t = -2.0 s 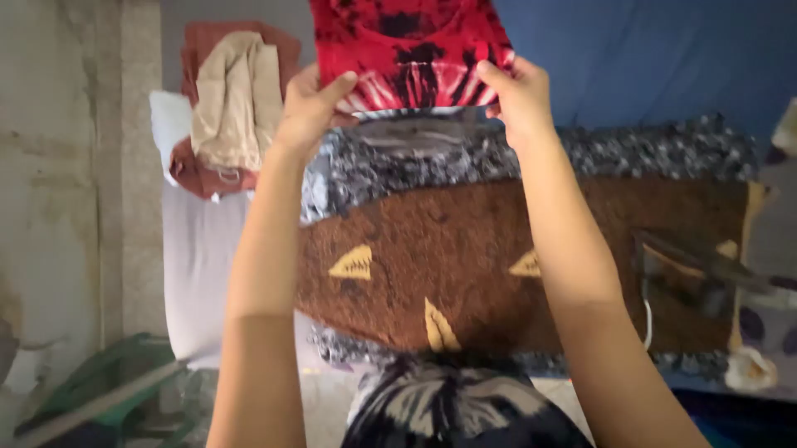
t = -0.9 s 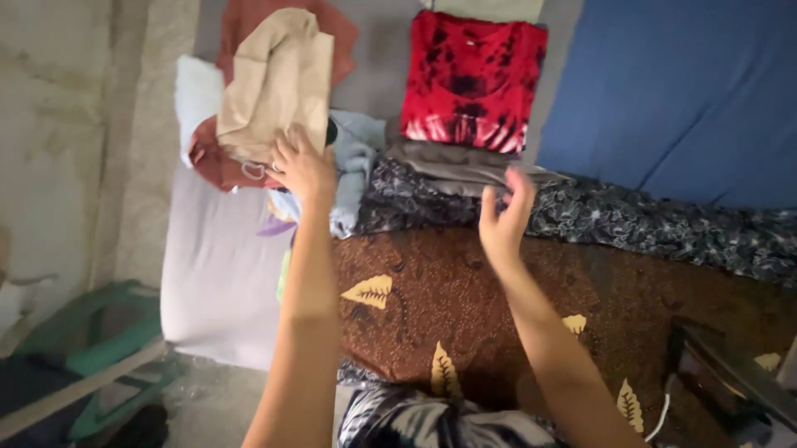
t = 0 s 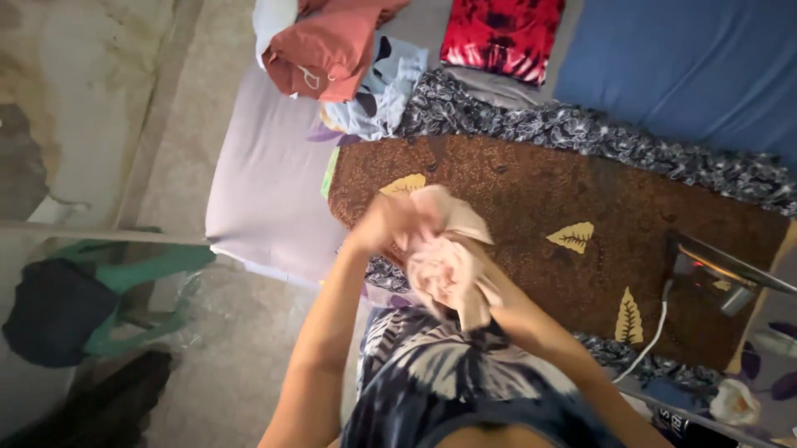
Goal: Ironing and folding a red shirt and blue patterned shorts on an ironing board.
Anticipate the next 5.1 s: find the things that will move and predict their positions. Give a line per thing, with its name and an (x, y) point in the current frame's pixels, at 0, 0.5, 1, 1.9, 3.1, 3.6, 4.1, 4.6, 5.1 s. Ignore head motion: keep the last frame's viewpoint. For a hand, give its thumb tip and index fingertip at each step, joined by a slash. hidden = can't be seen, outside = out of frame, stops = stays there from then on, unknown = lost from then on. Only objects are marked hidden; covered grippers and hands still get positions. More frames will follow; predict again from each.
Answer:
beige garment: (446, 255) (473, 116) (439, 24) stops
light blue shorts with black spots: (367, 112) (372, 104) (398, 237) (522, 295) (674, 189) (668, 219) (518, 260) (478, 258) (454, 270)
left hand: (423, 217)/(426, 222) (394, 123)/(388, 134) (396, 312)/(406, 313) (560, 332)/(588, 297) (536, 88)/(561, 75) (515, 154)/(527, 146) (407, 306)/(445, 288) (376, 377)/(406, 360) (299, 274)/(291, 281)
right hand: (443, 240)/(442, 230) (473, 101)/(457, 85) (403, 172)/(407, 169) (556, 348)/(599, 307) unknown

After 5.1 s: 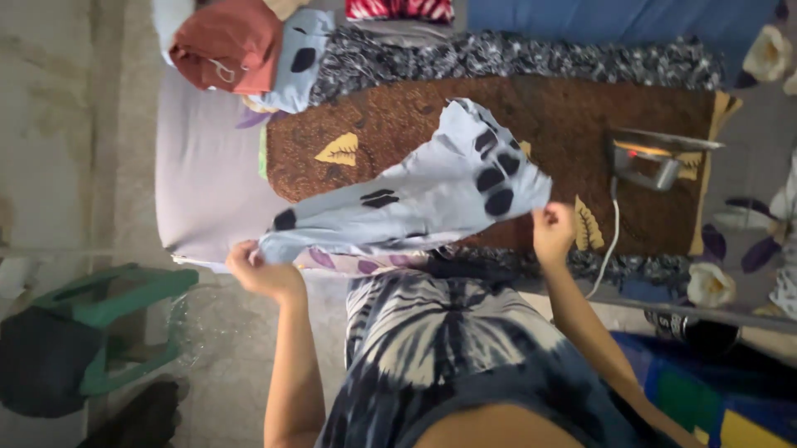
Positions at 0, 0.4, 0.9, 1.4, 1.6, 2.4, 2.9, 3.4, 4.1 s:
light blue shorts with black spots: (417, 193) (417, 209) (405, 222) (397, 214) (408, 206) (399, 119) (399, 93) (488, 262) (455, 176)
left hand: (269, 238)/(261, 245) (318, 228)/(312, 224) (316, 273)/(293, 246) (232, 251)/(223, 203) (206, 250)/(207, 206) (37, 38)/(32, 100) (92, 80)/(48, 56) (303, 231)/(298, 219) (367, 214)/(332, 216)
right hand: (533, 209)/(540, 207) (498, 225)/(507, 219) (493, 227)/(495, 232) (611, 181)/(584, 176) (687, 137)/(652, 123) unknown

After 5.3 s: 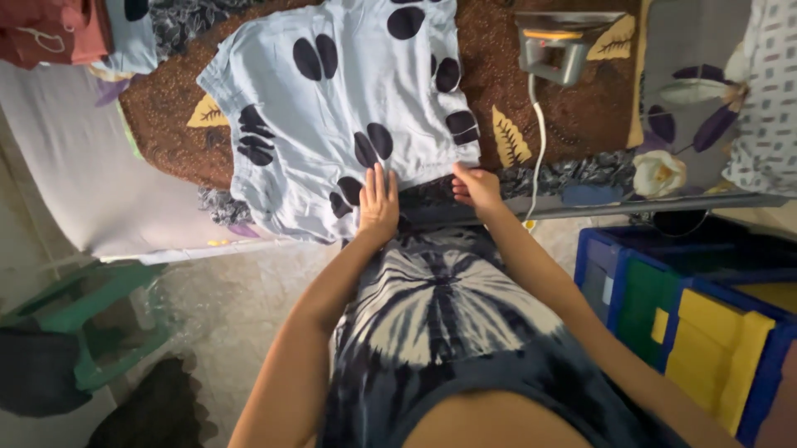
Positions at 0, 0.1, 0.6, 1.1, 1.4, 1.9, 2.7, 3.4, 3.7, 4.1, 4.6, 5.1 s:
light blue shorts with black spots: (342, 118) (345, 117) (335, 102) (360, 105) (352, 105) (349, 111) (360, 92) (359, 85) (366, 82) (368, 65) (376, 78) (382, 89)
clothes iron: (558, 45) (558, 45) (558, 45) (558, 45) (558, 45) (558, 45) (558, 45) (558, 45) (558, 45) (558, 45) outside (579, 64)
left hand: (390, 189)/(394, 172) (393, 194)/(396, 174) (418, 9)/outside (463, 3)/outside (448, 11)/outside outside (478, 16)/(482, 3) outside outside (428, 4)/(431, 12) (472, 9)/outside outside
right hand: (455, 165)/(461, 174) (453, 164)/(460, 170) (463, 161)/(469, 162) (500, 166)/(516, 164) (464, 186)/(467, 189) (497, 179)/(501, 180) (478, 98)/(508, 103) (508, 98)/(518, 88) (511, 100)/(508, 103) (499, 94)/(532, 97) (597, 9)/(614, 22) (526, 12)/outside

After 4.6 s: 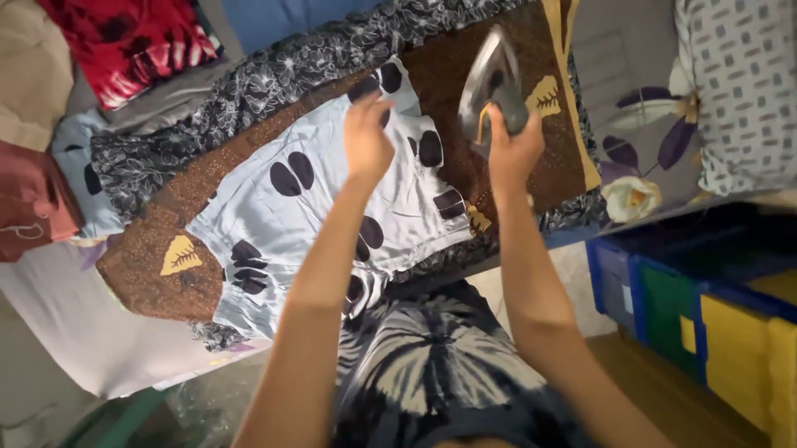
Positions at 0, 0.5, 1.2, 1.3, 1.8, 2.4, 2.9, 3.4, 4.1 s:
light blue shorts with black spots: (318, 205) (329, 207) (320, 197) (318, 198) (317, 192) (337, 193) (325, 210) (359, 231) (342, 223)
clothes iron: (493, 90) (511, 124) stops
left hand: (380, 131)/(390, 105) (389, 89)/(387, 91) (380, 105)/(348, 77) (382, 98)/(347, 75) (393, 105)/(385, 86) (396, 76)/(379, 52) (430, 187)/(394, 150) (425, 296)/(418, 281) (392, 289)/(383, 257)
right hand: (489, 109)/(512, 112) (429, 121)/(448, 85) (411, 110)/(411, 110) (396, 106)/(397, 113) (429, 111)/(434, 103) (452, 204)/(460, 207) (453, 221)/(467, 223) (467, 260)/(471, 257) (469, 249)/(455, 236)

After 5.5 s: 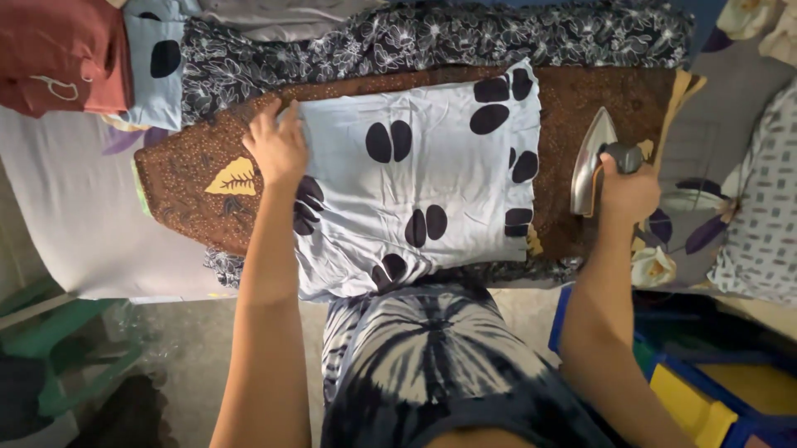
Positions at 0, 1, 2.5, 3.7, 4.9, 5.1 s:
light blue shorts with black spots: (411, 187) (396, 189) (370, 186) (371, 189) (372, 204) (372, 204)
clothes iron: (604, 162) (450, 102) (346, 117) (338, 135) (497, 149) (522, 133)
left hand: (298, 124)/(294, 104) (280, 109)/(267, 114) (259, 149)/(248, 160) (268, 200)/(262, 211) (463, 258)/(462, 252) (477, 262)/(475, 257)
right hand: (603, 155)/(634, 176) (423, 122)/(457, 107) (316, 141)/(333, 120) (305, 162)/(324, 144) (487, 155)/(524, 151) (513, 136)/(548, 138)

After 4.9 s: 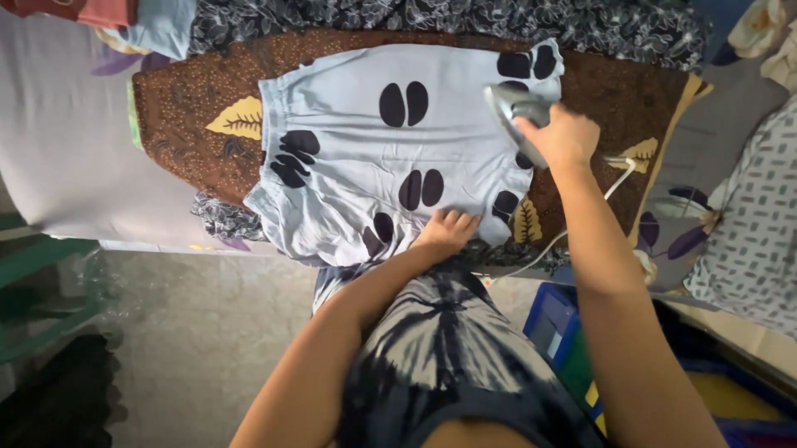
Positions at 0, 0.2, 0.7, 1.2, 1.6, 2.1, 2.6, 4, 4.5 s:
light blue shorts with black spots: (398, 149) (398, 149) (398, 149) (393, 155) (371, 143) (374, 148) (364, 150) (398, 179) (404, 191)
clothes iron: (523, 121) (549, 110) (475, 136) (481, 131) (414, 155) (350, 141) (338, 141) (505, 197) (512, 231)
left hand: (477, 222)/(477, 216) (488, 228)/(487, 223) (449, 238)/(450, 214) (284, 121)/(263, 133) (261, 113)/(250, 118) (245, 123)/(242, 126) (260, 158)/(244, 165) (382, 248)/(378, 243) (398, 248)/(397, 254)
right hand: (519, 121)/(557, 121) (545, 108)/(579, 114) (469, 139)/(499, 145) (481, 132)/(509, 142) (410, 158)/(437, 170) (337, 146)/(364, 150) (319, 151)/(348, 146) (498, 196)/(529, 203) (503, 235)/(534, 241)

